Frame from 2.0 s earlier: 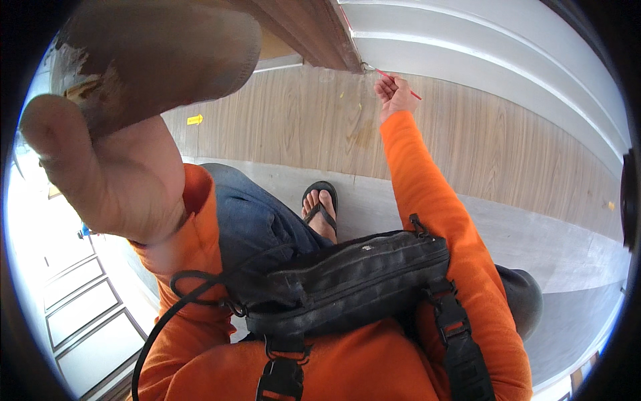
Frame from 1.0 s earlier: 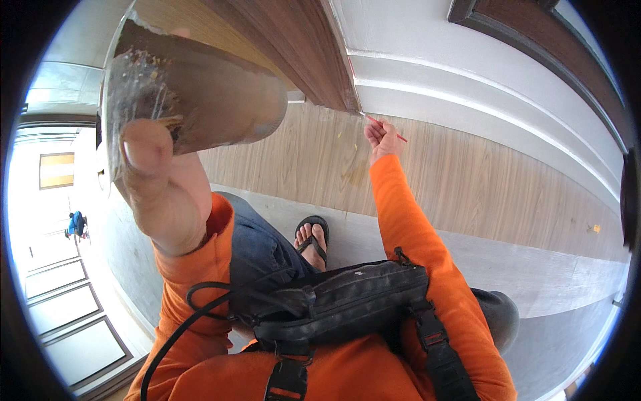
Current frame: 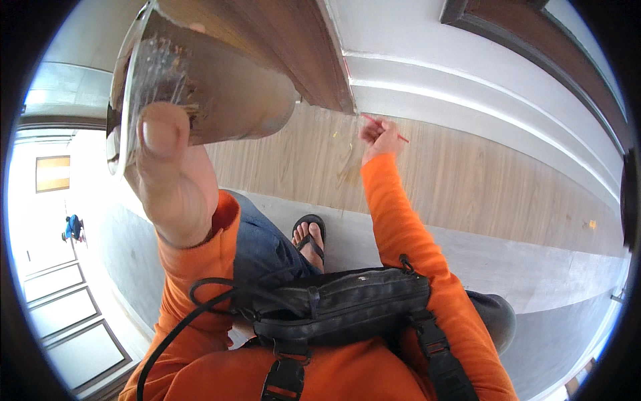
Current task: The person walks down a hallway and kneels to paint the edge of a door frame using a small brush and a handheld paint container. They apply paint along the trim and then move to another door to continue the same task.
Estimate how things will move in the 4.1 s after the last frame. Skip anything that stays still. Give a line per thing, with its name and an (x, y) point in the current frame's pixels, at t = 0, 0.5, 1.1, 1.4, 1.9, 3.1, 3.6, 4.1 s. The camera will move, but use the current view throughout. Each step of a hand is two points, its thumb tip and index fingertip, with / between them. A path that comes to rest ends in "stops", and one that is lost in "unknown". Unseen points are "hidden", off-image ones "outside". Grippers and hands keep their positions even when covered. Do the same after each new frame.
clear plastic cup of brown paint: (205, 88) (233, 129) hidden hidden hidden (61, 324) (46, 275) (39, 234)
small red paintbrush: (383, 127) (438, 194) hidden hidden hidden hidden hidden hidden
left hand: (136, 146)/(145, 48) (283, 154)/(234, 87) unknown
right hand: (385, 121)/(379, 121) (440, 186)/(436, 191) outside outside outside (67, 225)/(68, 226) (72, 195)/(74, 194) (82, 230)/(87, 233)

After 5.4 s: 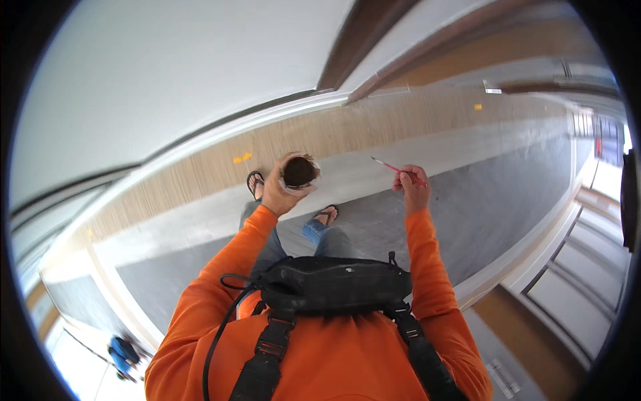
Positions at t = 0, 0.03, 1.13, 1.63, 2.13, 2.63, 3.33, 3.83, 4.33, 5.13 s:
clear plastic cup of brown paint: (298, 172) (305, 170) (313, 125) (320, 125) stops
small red paintbrush: (398, 170) (394, 168) (333, 128) (323, 124) (326, 125) (328, 128) (332, 132) (364, 120) (369, 114) (365, 115)
left hand: (313, 189)/(298, 157) (318, 186)/(306, 154) (319, 133)/(314, 118) (303, 134)/(302, 124) (271, 149)/(277, 140) (268, 141)/(270, 135) stops
right hand: (404, 174)/(402, 171) (402, 172)/(400, 169) (335, 129)/(333, 128) (323, 125)/(323, 124) (323, 126)/(323, 125) (325, 128)/(324, 125) (345, 131)/(341, 132) (370, 129)/(367, 126) (373, 120)/(373, 117) (368, 120)/(369, 116)

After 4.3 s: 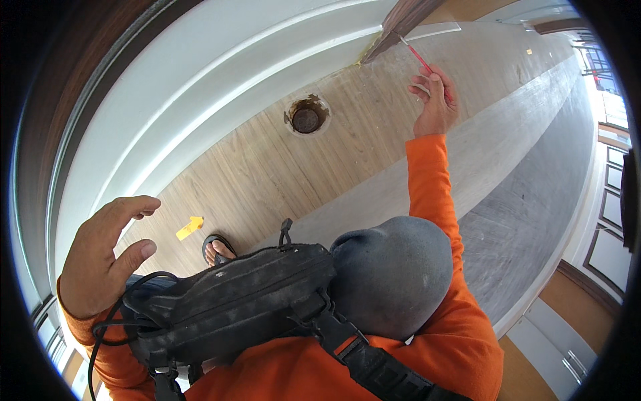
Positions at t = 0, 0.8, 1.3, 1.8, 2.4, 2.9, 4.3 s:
small red paintbrush: (422, 62) (408, 67) (408, 70) (405, 71) (407, 71) (416, 67) (381, 77)
right hand: (436, 76)/(432, 68) (420, 78)/(418, 70) (422, 81)/(420, 73) (415, 82)/(412, 74) (411, 79)/(408, 71) (422, 77)/(419, 67) (384, 88)/(382, 78)

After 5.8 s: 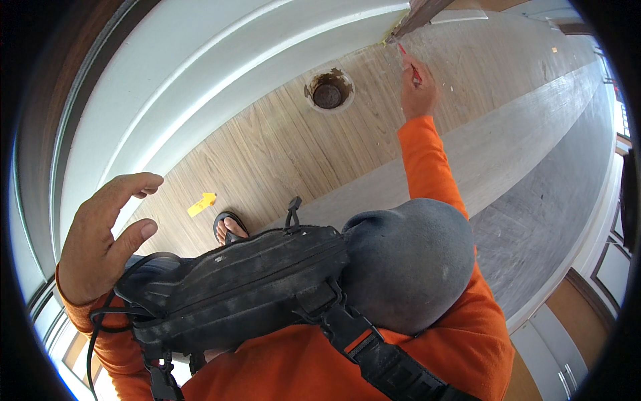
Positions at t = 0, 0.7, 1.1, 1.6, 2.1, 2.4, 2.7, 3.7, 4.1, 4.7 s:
small red paintbrush: (407, 59) (406, 59) (404, 60) (417, 55) (417, 55) (421, 52) (425, 53) (406, 60) stops
right hand: (410, 68)/(408, 59) (408, 68)/(407, 57) (408, 69)/(406, 59) (418, 65)/(416, 55) (420, 65)/(418, 54) (423, 62)/(421, 53) (425, 63)/(424, 53) (406, 67)/(404, 58) stops

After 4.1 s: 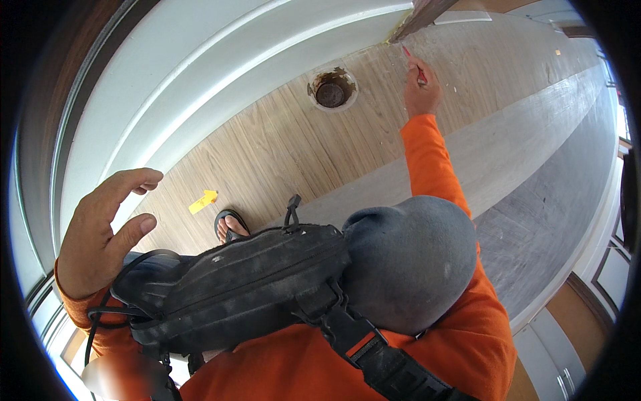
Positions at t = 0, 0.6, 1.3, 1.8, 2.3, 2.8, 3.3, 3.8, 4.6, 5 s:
small red paintbrush: (412, 60) (408, 60) (415, 58) (418, 53) (436, 46) (371, 88) (350, 89) (363, 105) (373, 106) (392, 88)
left hand: (154, 225)/(151, 179) (152, 227)/(150, 179) (152, 227)/(149, 181) (152, 229)/(149, 180) (152, 223)/(148, 178) (154, 221)/(153, 178) (107, 225)/(118, 199) outside outside (172, 390)/(148, 390)
right hand: (412, 67)/(411, 59) (409, 67)/(407, 59) (414, 64)/(413, 54) (420, 62)/(418, 53) (435, 58)/(435, 50) (381, 90)/(377, 84) (354, 86)/(353, 82) (374, 114)/(368, 108) (387, 125)/(381, 122) (394, 107)/(386, 105)

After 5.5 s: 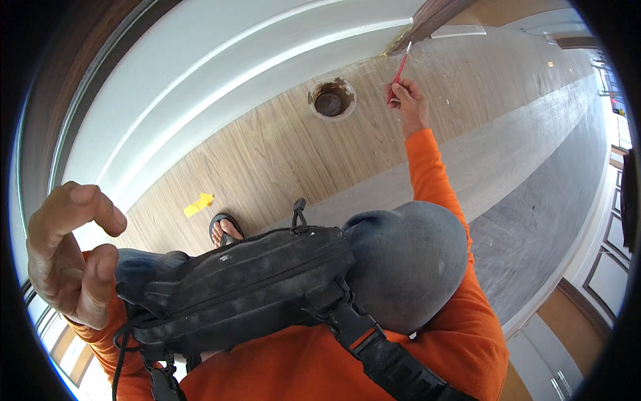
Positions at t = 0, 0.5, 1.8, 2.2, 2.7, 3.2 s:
left hand: (107, 246)/(88, 189) (116, 246)/(106, 197) (124, 253)/(119, 204) (125, 252)/(120, 203) (129, 250)/(124, 200) (131, 252)/(126, 198)

